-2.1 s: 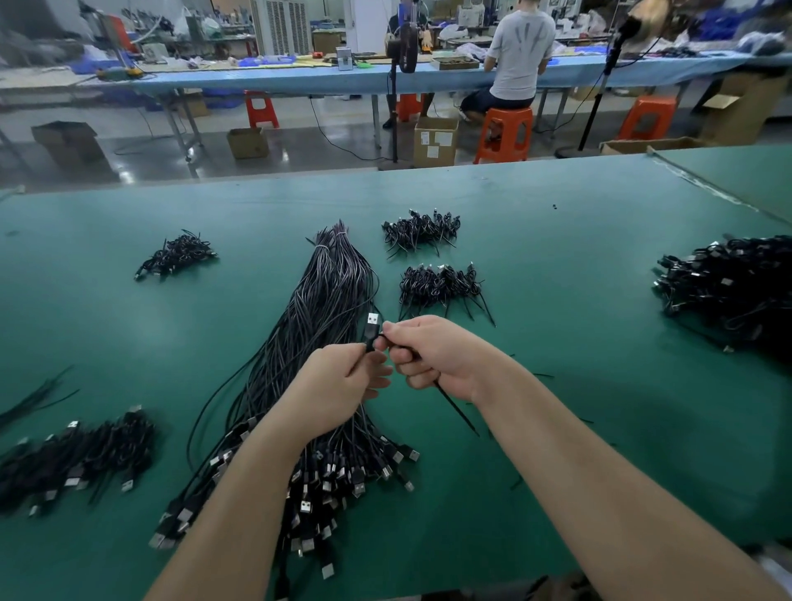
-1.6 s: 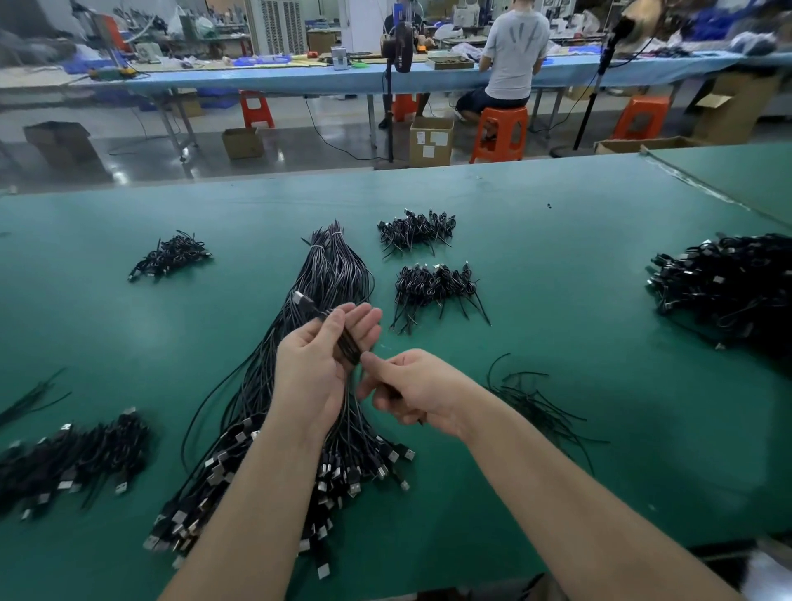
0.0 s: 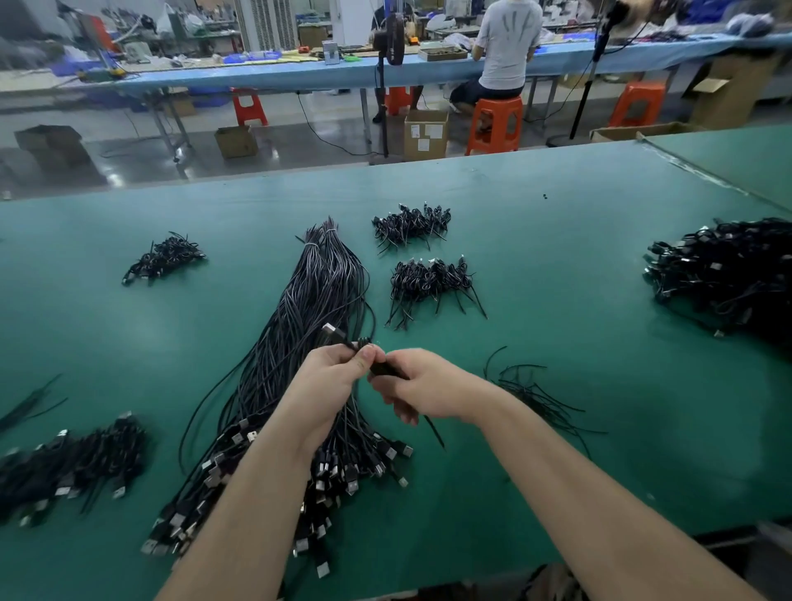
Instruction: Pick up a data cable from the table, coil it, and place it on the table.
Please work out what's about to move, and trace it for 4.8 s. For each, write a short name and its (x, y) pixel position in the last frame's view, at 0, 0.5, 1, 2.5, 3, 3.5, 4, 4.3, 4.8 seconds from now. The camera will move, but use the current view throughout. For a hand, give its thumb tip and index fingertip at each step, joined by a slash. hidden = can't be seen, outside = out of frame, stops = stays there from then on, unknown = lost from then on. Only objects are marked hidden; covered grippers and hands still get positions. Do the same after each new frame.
black USB data cable: (377, 366) (393, 352) (378, 372) hidden hidden (411, 392) (408, 384) stops
black twist tie: hidden hidden hidden hidden hidden (431, 365) (395, 392) (411, 403) (381, 381)
left hand: (373, 346)/(388, 358) (368, 344)/(371, 342) (393, 367)/(379, 380) (489, 374)/(490, 371) (481, 376)/(485, 383) (409, 360)/(415, 354) (377, 398)/(377, 394) (390, 402)/(405, 396) (367, 396)/(373, 397)
right hand: (375, 378)/(383, 390) (387, 358)/(389, 381) (382, 384)/(377, 404) unknown

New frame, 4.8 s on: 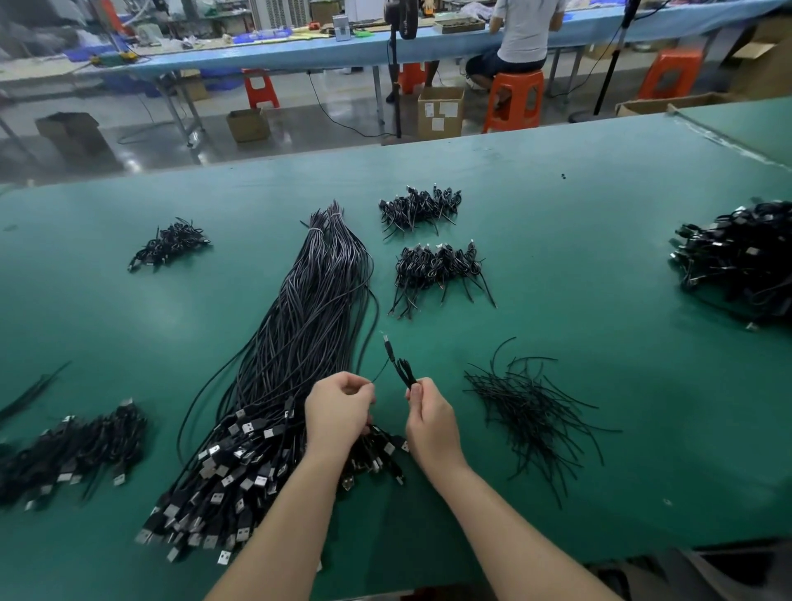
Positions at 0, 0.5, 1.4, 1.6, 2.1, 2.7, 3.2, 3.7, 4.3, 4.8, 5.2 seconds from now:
black USB data cable: (408, 377) (401, 379) (393, 378) (395, 390) (379, 375) (394, 378) (398, 363) (394, 363) (378, 363) (400, 356) (414, 360)
black twist tie: (380, 373) (407, 383) (404, 375) (401, 375) (384, 367) (384, 370) (388, 356) (386, 360) (376, 366) (398, 358) (401, 356)
left hand: (366, 388)/(372, 389) (398, 385)/(407, 390) (385, 391)/(384, 397) (384, 389)/(387, 376) (381, 376)/(380, 374) (388, 382)/(383, 383) (385, 361)/(382, 354) (383, 359)/(386, 365) (371, 370)/(375, 377) (394, 362)/(396, 370) (392, 356)/(389, 356)
right hand: (414, 384)/(408, 406) (408, 386)/(403, 406) (401, 385)/(396, 395) (398, 388)/(392, 398) (391, 369)/(386, 386) (391, 381)/(388, 377) (393, 361)/(394, 358) (401, 372)/(411, 374) (425, 321)/(408, 328) (394, 352)/(390, 334) (404, 341)/(394, 354)

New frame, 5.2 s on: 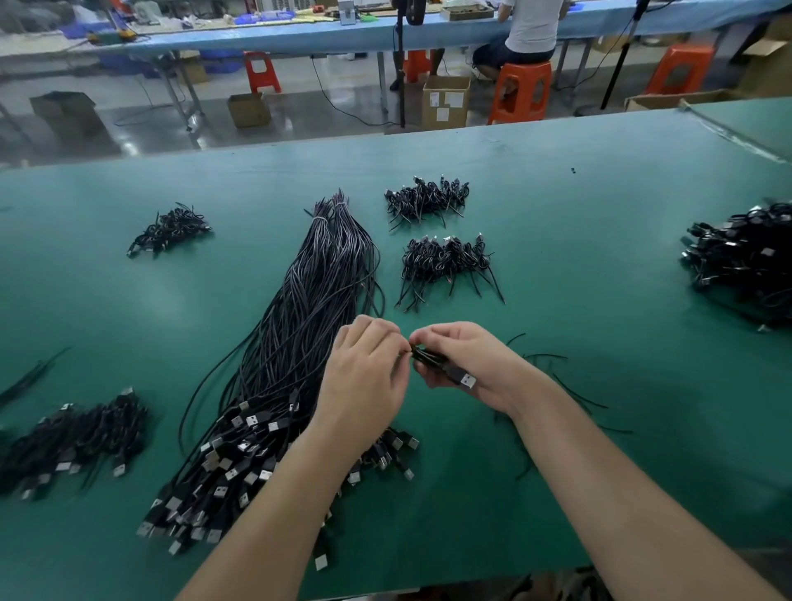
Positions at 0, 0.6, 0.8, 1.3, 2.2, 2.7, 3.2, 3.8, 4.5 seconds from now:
black USB data cable: (426, 356) (413, 341) (420, 350) (405, 356) (410, 339) (424, 366) (419, 351) (412, 344) (422, 360)
left hand: (403, 352)/(400, 352) (400, 344)/(400, 348) (400, 351)/(400, 349) (402, 360)/(397, 370) (400, 346)/(399, 359) (403, 355)/(399, 364) (400, 358)/(399, 364) (401, 341)/(406, 347) (401, 359)/(400, 368)
right hand: (416, 336)/(405, 349) (409, 335)/(404, 337) (407, 338)/(413, 334) (411, 360)/(393, 353) (420, 345)/(404, 320) (407, 343)/(403, 334) (422, 334)/(405, 354) (410, 349)/(406, 334) (419, 347)/(406, 348)

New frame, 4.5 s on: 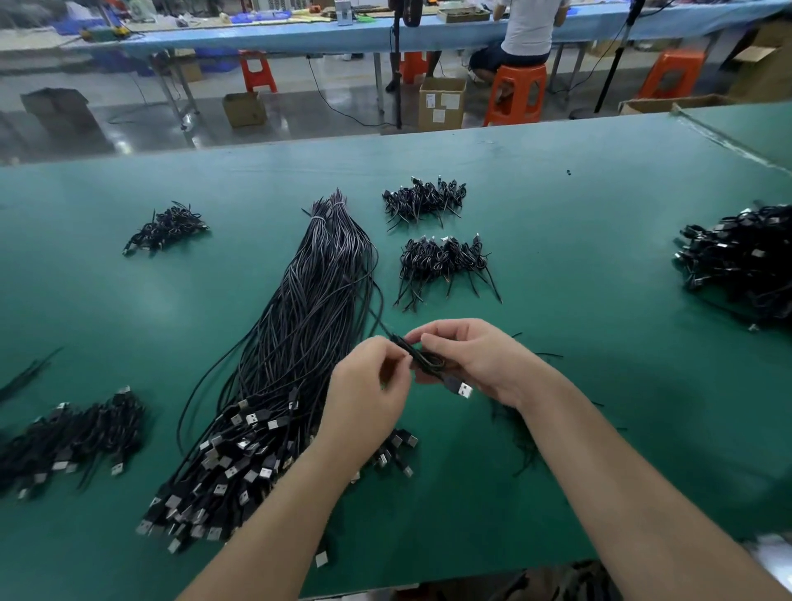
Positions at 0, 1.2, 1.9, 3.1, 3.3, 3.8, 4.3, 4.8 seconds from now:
black USB data cable: (422, 358) (415, 349) (416, 340) (432, 369) (433, 370) (420, 348) (432, 371) (420, 351)
left hand: (401, 356)/(400, 366) (408, 351)/(407, 364) (408, 348)/(409, 360) (410, 366)/(406, 375) (412, 364)/(406, 372) (411, 360)/(408, 372) (416, 370)/(411, 379) (407, 353)/(406, 364)
right hand: (418, 345)/(406, 346) (409, 346)/(401, 337) (425, 354)/(413, 347) (415, 355)/(418, 350) (416, 356)/(420, 355) (413, 359)/(417, 361) (422, 353)/(414, 343) (420, 345)/(421, 364)

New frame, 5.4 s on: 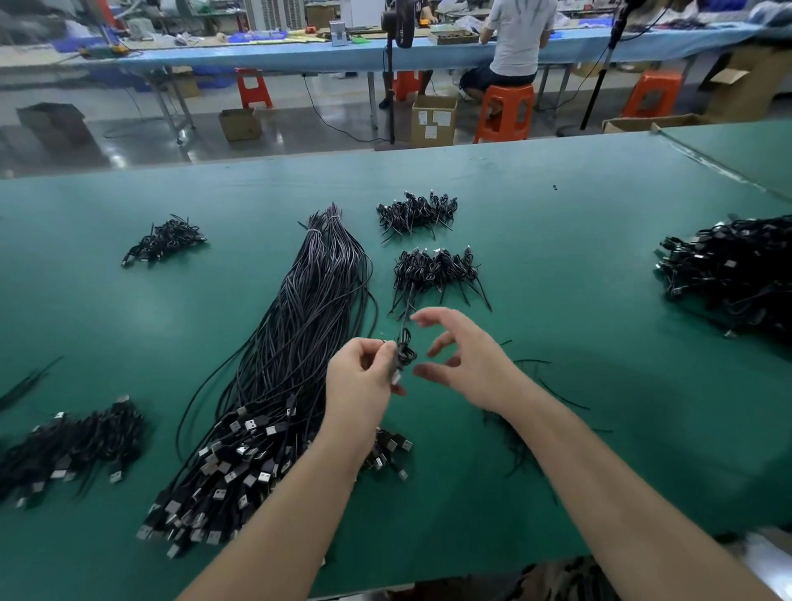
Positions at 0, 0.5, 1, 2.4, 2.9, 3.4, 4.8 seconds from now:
black USB data cable: (403, 353) (418, 358) (414, 347) (417, 256) hidden hidden hidden
left hand: (388, 345)/(391, 355) (399, 358)/(396, 369) (408, 353)/(405, 360) (430, 259)/(418, 265) (363, 254)/(361, 265) (340, 366)/(329, 342) (394, 336)/(386, 362)
right hand: (412, 367)/(410, 330) (412, 341)/(405, 362) (408, 345)/(406, 355) (414, 366)/(410, 367) (406, 367)/(411, 368) (410, 367)/(411, 368) (417, 271)/(409, 311)

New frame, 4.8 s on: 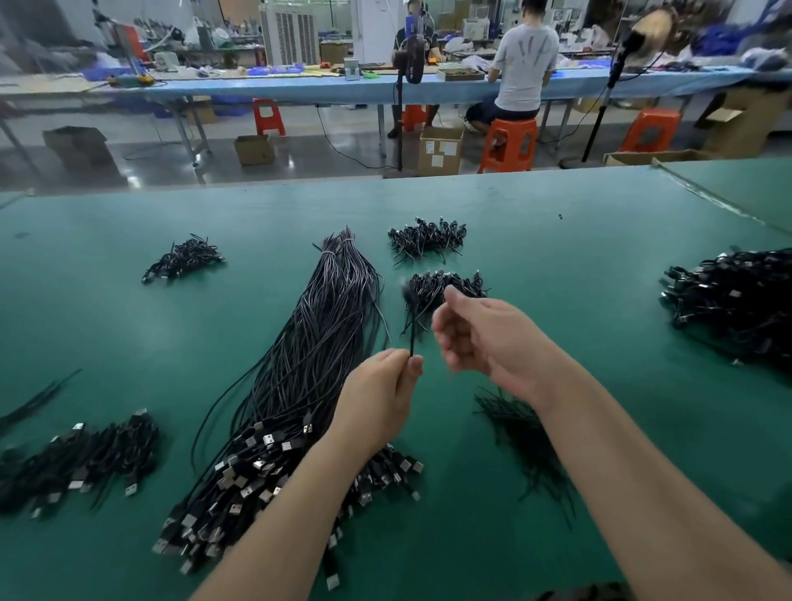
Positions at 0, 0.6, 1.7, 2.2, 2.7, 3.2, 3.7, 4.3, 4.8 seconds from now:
black USB data cable: (412, 341) (415, 357) (385, 357) (361, 369) (355, 367) (383, 365) (360, 368) (350, 356) (369, 380)
left hand: (413, 355)/(403, 381) (386, 346)/(415, 350) (384, 365)/(408, 379) (339, 343)/(372, 337) (341, 323)/(377, 317) (381, 376)/(405, 383) (344, 341)/(366, 337) (332, 314)/(354, 306) (384, 371)/(406, 382)
right hand: (438, 293)/(431, 331) (418, 360)/(412, 378) (401, 334)/(416, 358) (372, 374)/(382, 412) (376, 383)/(402, 421) (389, 338)/(405, 363) (368, 355)/(379, 388) (356, 373)/(371, 406) (405, 328)/(420, 354)

